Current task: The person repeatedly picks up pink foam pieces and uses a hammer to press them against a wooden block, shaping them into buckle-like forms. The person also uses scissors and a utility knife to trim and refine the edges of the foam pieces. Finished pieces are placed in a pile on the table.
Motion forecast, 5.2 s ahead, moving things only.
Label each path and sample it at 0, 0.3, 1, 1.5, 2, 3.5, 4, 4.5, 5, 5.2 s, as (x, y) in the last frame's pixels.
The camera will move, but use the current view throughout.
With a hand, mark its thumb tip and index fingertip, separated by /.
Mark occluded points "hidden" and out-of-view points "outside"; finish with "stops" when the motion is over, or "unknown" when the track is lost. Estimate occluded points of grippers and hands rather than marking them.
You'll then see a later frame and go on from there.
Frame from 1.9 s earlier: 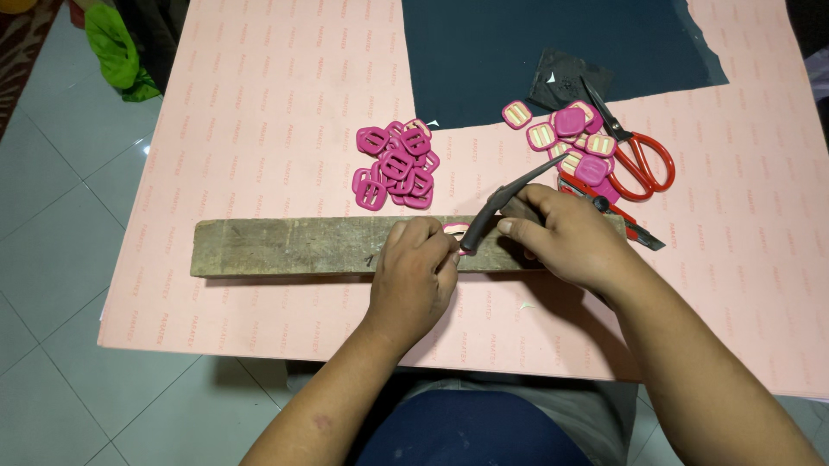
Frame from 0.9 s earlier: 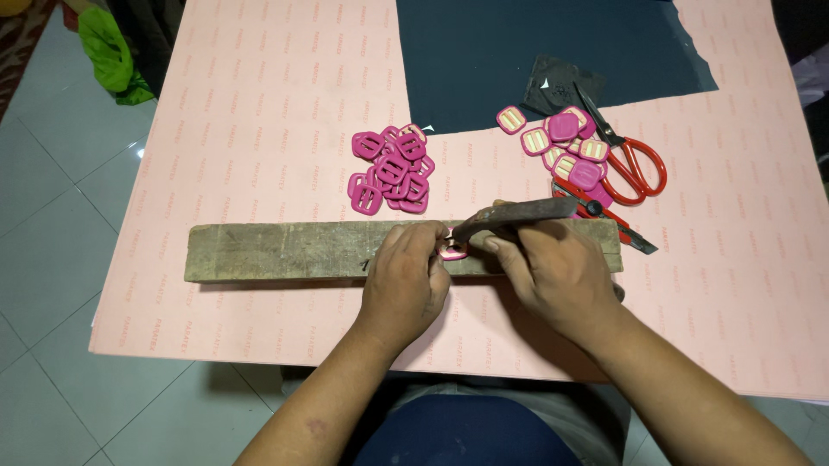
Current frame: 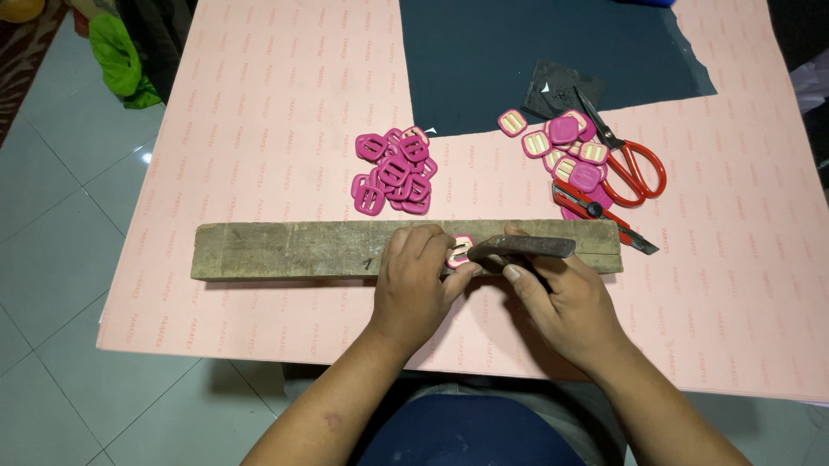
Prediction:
hammer with wooden handle: (516, 251) (514, 242) (538, 291) (540, 294) (532, 298) (519, 253) (549, 251) (523, 310) (516, 321) (525, 300)
pink slotted buckle: (460, 252) (461, 255) (470, 244) (473, 242) (474, 241) (475, 244) (470, 232) (461, 244) (463, 252) (471, 260)
left hand: (474, 271)/(455, 246) (471, 276)/(456, 241) (466, 257)/(462, 210) (479, 262)/(462, 221) (476, 262)/(463, 225) (465, 268)/(464, 201) (466, 234)/(469, 227) (457, 247)/(460, 231) (458, 252)/(466, 239) (461, 267)/(473, 250)
right hand: (511, 273)/(508, 239) (508, 264)/(503, 242) (532, 245)/(516, 242) (527, 246)/(514, 245) (520, 247)/(511, 249) (508, 272)/(507, 239) (537, 278)/(543, 247) (500, 310)/(492, 258) (496, 313)/(480, 269) (504, 312)/(490, 269)

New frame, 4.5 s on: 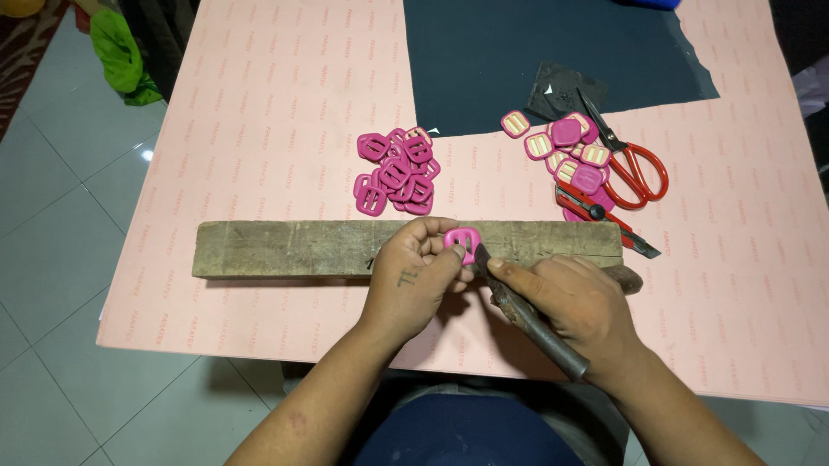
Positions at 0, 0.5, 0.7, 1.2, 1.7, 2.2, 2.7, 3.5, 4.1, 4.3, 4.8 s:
hammer with wooden handle: (525, 312) (517, 322) (526, 302) (536, 311) (522, 325) (532, 316) (567, 293) (506, 227) (503, 227) (504, 234) (491, 218)
pink slotted buckle: (462, 245) (464, 253) (473, 261) (469, 258) (473, 259) (485, 277) (483, 242) (468, 246) stops
left hand: (459, 248)/(462, 231) (460, 253)/(468, 240) (462, 267)/(475, 250) (453, 258)/(466, 242) (459, 258)/(470, 247) (471, 278)/(483, 265) (461, 256)/(468, 246) (463, 276)/(469, 258) (460, 274)/(466, 254) (462, 278)/(466, 258) (464, 279)/(466, 257)
right hand: (502, 311)/(494, 259) (497, 314)/(482, 270) (505, 313)/(492, 271) (516, 309)/(508, 262) (500, 317)/(490, 276) (505, 318)/(501, 283) (543, 292)/(551, 279) (492, 253)/(491, 220) (492, 256)/(489, 224) (493, 257)/(492, 227) (482, 247)/(484, 227)

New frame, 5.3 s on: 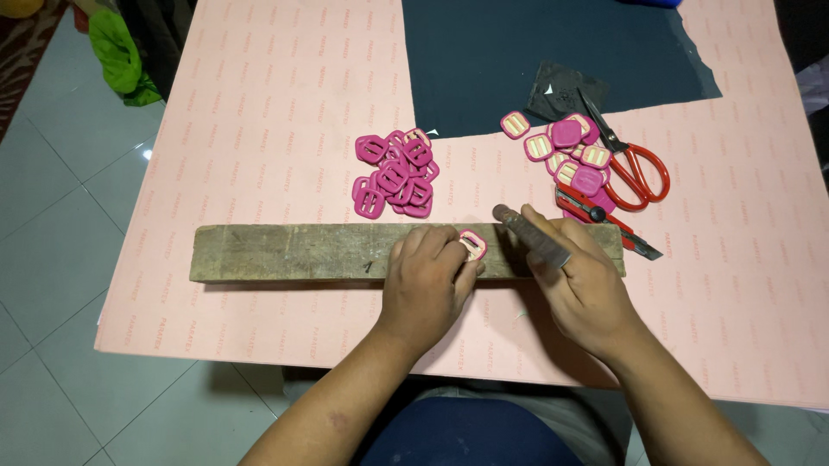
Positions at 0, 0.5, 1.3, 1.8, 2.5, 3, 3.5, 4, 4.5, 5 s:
hammer with wooden handle: (532, 238) (561, 283) (520, 315) (501, 337) (514, 327) (497, 355) (531, 232) (507, 246) (503, 244) (506, 256)
pink slotted buckle: (471, 246) (448, 251) (456, 279) (462, 289) (469, 277) (460, 266) (460, 248) stops
left hand: (478, 265)/(468, 254) (443, 250)/(453, 234) (455, 287)/(461, 275) (460, 285)/(469, 276) (451, 280)/(457, 274) (446, 267)/(451, 256) (453, 272)/(452, 258) stops
right hand: (537, 256)/(524, 208) (527, 301)/(530, 282) (499, 323)/(506, 300) (487, 326)/(497, 311) (488, 329)/(499, 312) (483, 350)/(499, 335) (517, 253)/(515, 235) (501, 275)/(495, 247) (487, 269)/(486, 243) (493, 280)/(492, 248)

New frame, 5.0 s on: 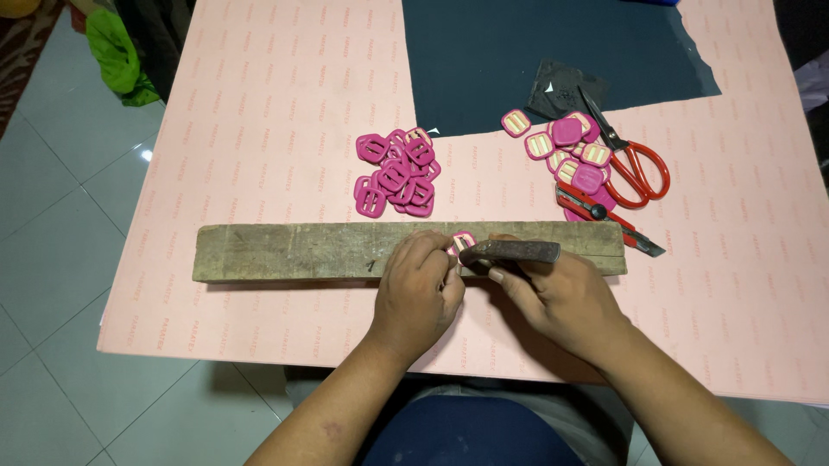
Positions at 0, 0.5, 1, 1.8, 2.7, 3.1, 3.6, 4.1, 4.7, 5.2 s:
hammer with wooden handle: (508, 254) (522, 242) (521, 241) (515, 241) (561, 249) stops
pink slotted buckle: (461, 245) (448, 233) (394, 145) hidden hidden hidden hidden hidden hidden hidden
pink covered buckle piece: (516, 123) (516, 123) (516, 123) (509, 125) (478, 269) (452, 260) (434, 248) (433, 259) (434, 265) (435, 265)
red-handled scissors: (622, 150) (622, 150) (622, 150) (622, 150) (616, 147) (626, 123) (521, 316) (524, 315) (519, 318) (517, 319)
left hand: (455, 266)/(451, 260) (431, 226)/(433, 217) (386, 143)/(371, 114) (504, 132)/(497, 127) (460, 270)/(457, 247) (436, 256)/(437, 237) (419, 240)/(425, 234) (415, 247)/(423, 237) (415, 253)/(425, 244) (416, 255)/(428, 248)
right hand: (495, 278)/(494, 246) (514, 241)/(509, 216) (511, 244)/(510, 215) (506, 251)/(507, 219) (612, 172)/(628, 156) (626, 162)/(638, 146) (529, 348)/(515, 328) (536, 342)/(517, 325) (524, 345)/(515, 335) (524, 343)/(523, 342)

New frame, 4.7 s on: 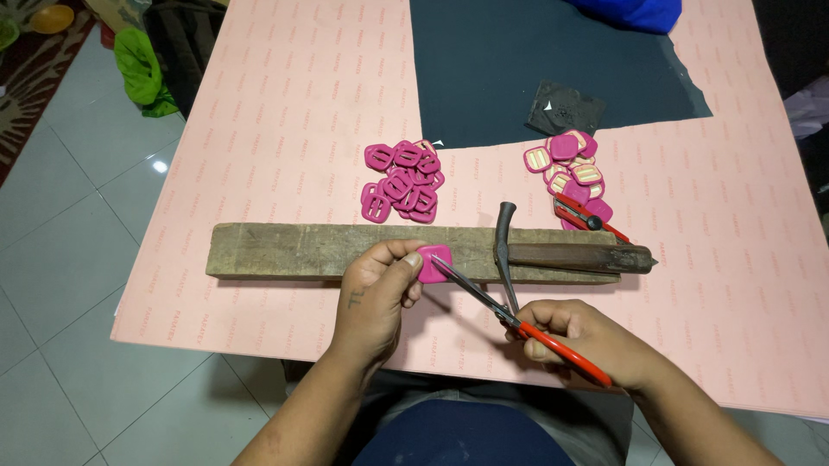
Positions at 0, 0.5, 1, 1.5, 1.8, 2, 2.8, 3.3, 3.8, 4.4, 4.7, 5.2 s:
pink covered buckle piece: (434, 263) (435, 264) (414, 250) (438, 263) (439, 268) (437, 271) (436, 277) (433, 267) (438, 275) (438, 272) (434, 265) (438, 265)
red-handled scissors: (516, 324) (514, 324) (521, 328) (520, 333) (523, 328) (521, 329) (517, 335) (520, 338) (521, 337) (517, 333) (518, 330) (516, 340)
left hand: (417, 257)/(427, 249) (418, 259)/(429, 254) (415, 259)/(421, 241) (411, 258)/(425, 264) (413, 258)/(425, 269) (415, 258)/(429, 275) (419, 268)/(429, 284) (415, 262)/(424, 265) (420, 266)/(435, 278) (421, 267)/(436, 280) (422, 266)/(428, 267) (427, 272)/(427, 258)
right hand: (521, 352)/(512, 343) (520, 350)/(520, 350) (528, 361)/(521, 354) (528, 361)/(516, 352) (529, 353)/(528, 351) (531, 359)/(531, 349) (528, 358)/(525, 357) (527, 371)/(521, 363) (528, 366)/(527, 361) (527, 362)/(529, 358) (528, 361)/(531, 357) (523, 370)/(504, 357)

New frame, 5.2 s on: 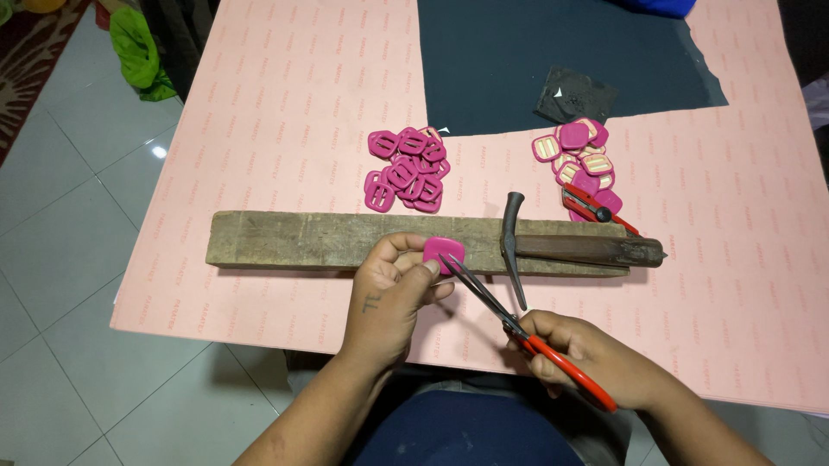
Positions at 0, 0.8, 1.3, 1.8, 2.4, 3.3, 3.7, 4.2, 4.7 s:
pink covered buckle piece: (444, 256) (444, 264) (445, 263) (431, 261) (451, 251) (472, 227) (462, 223) stops
red-handled scissors: (521, 333) (517, 329) (517, 327) (533, 321) (658, 185) stops
red utility knife: (604, 214) (604, 214) (604, 214) (604, 214) (604, 214) (610, 182) (577, 221) (568, 248) (553, 255)
left hand: (432, 263)/(431, 249) (420, 253)/(435, 265) (419, 251)/(432, 262) (413, 250)/(421, 262) (443, 252)/(441, 235) (465, 226)/(467, 217) (455, 223)/(458, 211) (461, 229)/(458, 216) (460, 229)/(457, 218)
right hand: (527, 362)/(507, 349) (510, 370)/(522, 345) (506, 363)/(530, 346) (534, 357)/(552, 317) (643, 210)/(676, 191) (602, 207)/(623, 193) (543, 227)/(551, 194) (522, 249)/(525, 224) (505, 258)/(510, 233)

